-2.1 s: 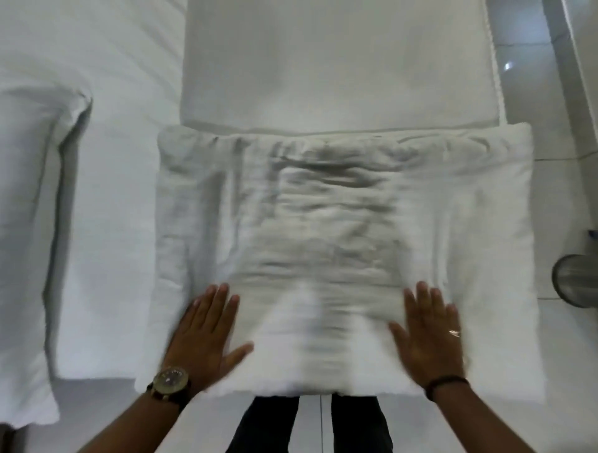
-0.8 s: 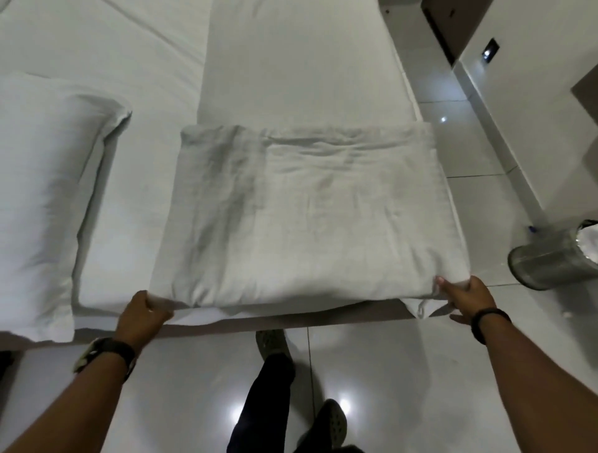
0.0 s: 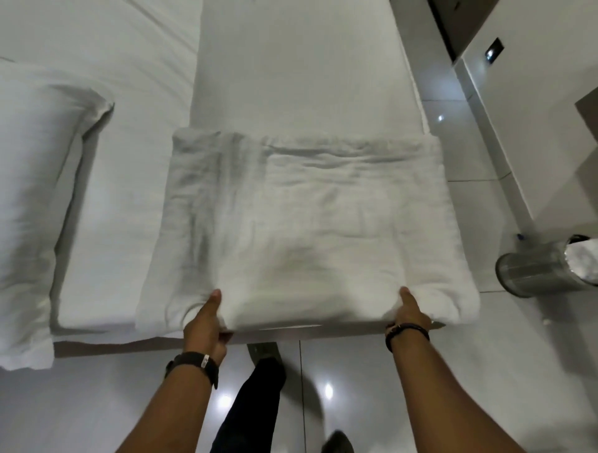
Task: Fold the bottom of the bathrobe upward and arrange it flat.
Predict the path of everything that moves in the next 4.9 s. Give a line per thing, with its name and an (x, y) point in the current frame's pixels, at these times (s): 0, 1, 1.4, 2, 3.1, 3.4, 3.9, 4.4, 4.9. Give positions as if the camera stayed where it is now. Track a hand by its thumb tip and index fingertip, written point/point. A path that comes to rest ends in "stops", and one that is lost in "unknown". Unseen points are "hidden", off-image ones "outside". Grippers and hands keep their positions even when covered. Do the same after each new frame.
white bathrobe: (308, 201) (363, 256) (335, 137) (315, 151) (321, 138) (318, 128) (316, 137) (315, 136) (314, 141)
left hand: (223, 293)/(221, 295) (220, 409)/(203, 407) (204, 100)/(190, 91) (291, 101)/(274, 87) (289, 128)/(269, 105) (232, 157)/(184, 148) (187, 179)/(176, 196) (310, 190)/(288, 161) (311, 186)/(293, 164)
right hand: (402, 287)/(407, 301) outside (496, 71)/(513, 83) (348, 90)/(360, 67) (396, 127)/(418, 113) (435, 154)/(452, 174) (458, 189)/(457, 218) (333, 180)/(347, 160) (326, 177)/(335, 162)

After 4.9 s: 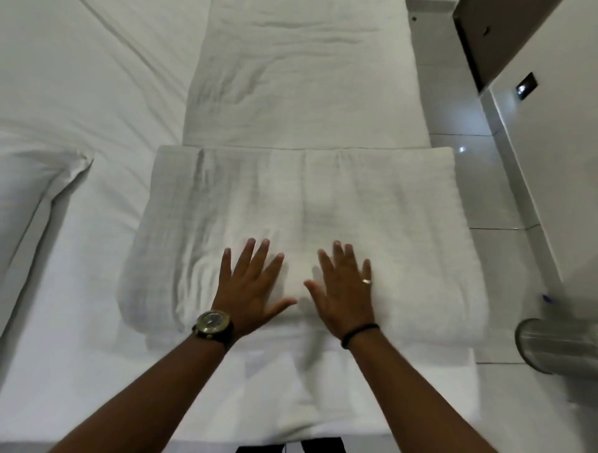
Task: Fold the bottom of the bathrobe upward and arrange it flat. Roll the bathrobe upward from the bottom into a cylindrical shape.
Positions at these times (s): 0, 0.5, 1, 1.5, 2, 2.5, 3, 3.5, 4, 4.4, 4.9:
white bathrobe: (304, 219) (303, 218) (308, 220) (300, 222) (301, 341) outside (297, 229) (308, 223) (306, 219) (311, 220) (287, 218)
left hand: (289, 295)/(273, 257) (273, 232)/(253, 199) (277, 220)/(248, 192) (233, 292)/(247, 288) outside/(219, 430) outside (205, 168)/(214, 138) (258, 160)/(262, 160) (271, 169)/(251, 150) (270, 162)/(238, 154) (247, 147)/(209, 152)
right hand: (309, 282)/(323, 256) (320, 214)/(336, 190) (361, 222)/(385, 202) (356, 303)/(352, 292) outside/(362, 445) outside (401, 168)/(392, 175) (355, 218)/(379, 207) (352, 168)/(373, 170) (357, 155)/(374, 155) (301, 152)/(321, 168)

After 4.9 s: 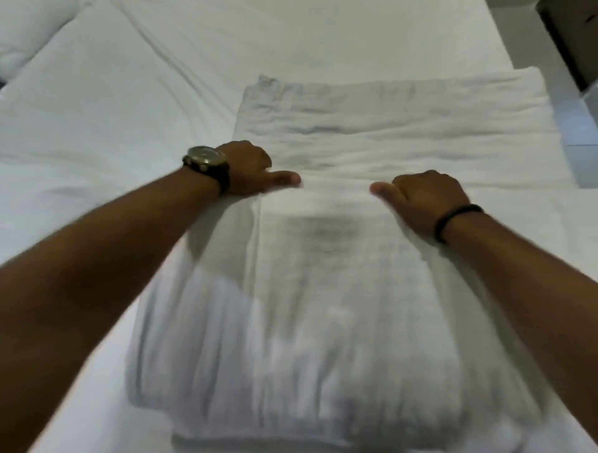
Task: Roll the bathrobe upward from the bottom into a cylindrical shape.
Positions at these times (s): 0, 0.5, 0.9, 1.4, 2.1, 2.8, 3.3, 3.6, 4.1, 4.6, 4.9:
white bathrobe: (350, 276) (340, 275) (364, 276) (413, 279) (388, 274) (384, 287) (387, 286) (380, 314) outside hidden outside
left hand: (298, 180)/(251, 186) (230, 167)/(221, 178) (239, 220)/(225, 182) (459, 239)/(431, 191) outside/(432, 367) (335, 443)/(313, 335) (215, 376)/(253, 325) (206, 386)/(239, 358) outside outside (252, 407)/(252, 310)
right hand: (374, 185)/(398, 205) (355, 192)/(371, 171) (429, 243)/(442, 207) (579, 205)/(590, 189) outside outside (477, 408)/(451, 368) outside/(474, 418) outside unknown

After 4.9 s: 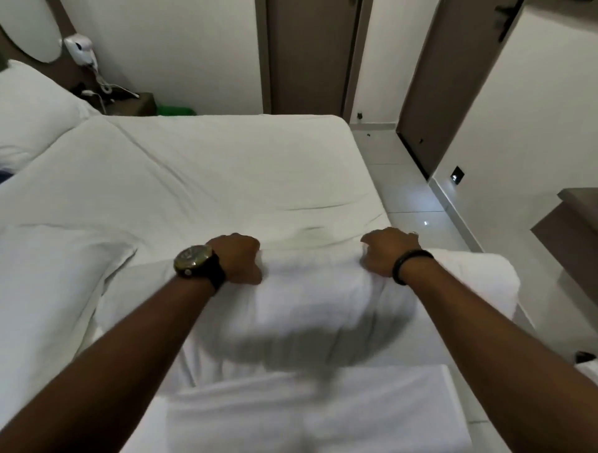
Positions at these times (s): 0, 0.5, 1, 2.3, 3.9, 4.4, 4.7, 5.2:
white bathrobe: (313, 304) (302, 274) (300, 275) (294, 271) (320, 281) (310, 287) (304, 290) (293, 296)
left hand: (258, 277)/(253, 259) (250, 243)/(234, 231) (225, 253)/(201, 239) (237, 283)/(216, 265) unknown
right hand: (364, 255)/(363, 254) (319, 249)/(331, 235) (305, 252)/(316, 241) (308, 283)/(320, 269) (331, 306)/(330, 321) unknown

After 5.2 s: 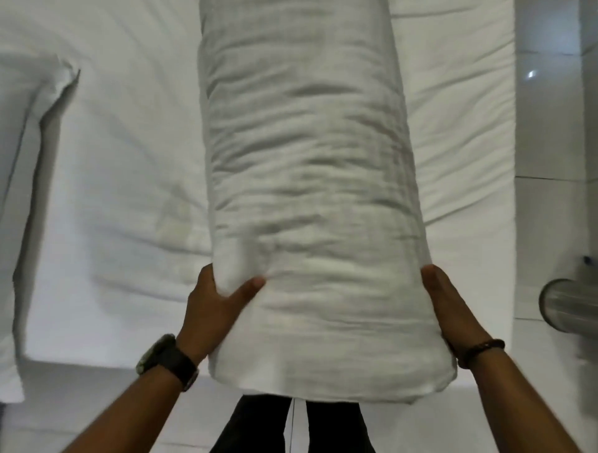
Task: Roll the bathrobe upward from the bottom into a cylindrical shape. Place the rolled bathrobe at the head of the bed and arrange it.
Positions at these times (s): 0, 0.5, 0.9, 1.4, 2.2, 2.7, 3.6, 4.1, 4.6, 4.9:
white bathrobe: (318, 196) (309, 196) (310, 181) (312, 210) outside outside outside outside outside outside
left hand: (256, 281)/(237, 265) (289, 188)/(265, 146) (209, 144)/(239, 168) (178, 189)/(198, 187) unknown
right hand: (425, 269)/(407, 262) (312, 165)/(314, 128) (393, 128)/(388, 147) (408, 163)/(377, 173) unknown

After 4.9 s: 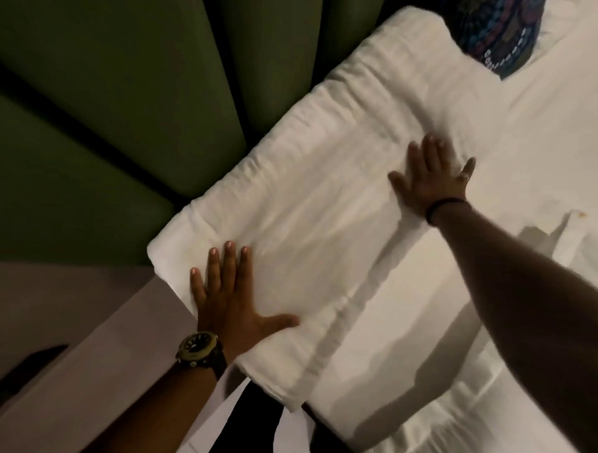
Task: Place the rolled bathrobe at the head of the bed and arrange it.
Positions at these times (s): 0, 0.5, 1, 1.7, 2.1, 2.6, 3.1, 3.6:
white bathrobe: (322, 196) (313, 206) (310, 201) (315, 178) stops
white pillow: (509, 411) (509, 411) (509, 411) (472, 391) (458, 392) (488, 362) (353, 207) (319, 196)
left hand: (298, 319)/(245, 248) (347, 247)/(306, 194) (346, 252)/(309, 199) (566, 410)/(466, 346) (549, 397)/(466, 351) outside/(520, 304) outside/(367, 73) (329, 87)/(293, 37)
right hand: (391, 174)/(414, 145) (413, 133)/(443, 108) (435, 169)/(460, 153) outside outside outside outside/(589, 247) (493, 188)/(530, 184)

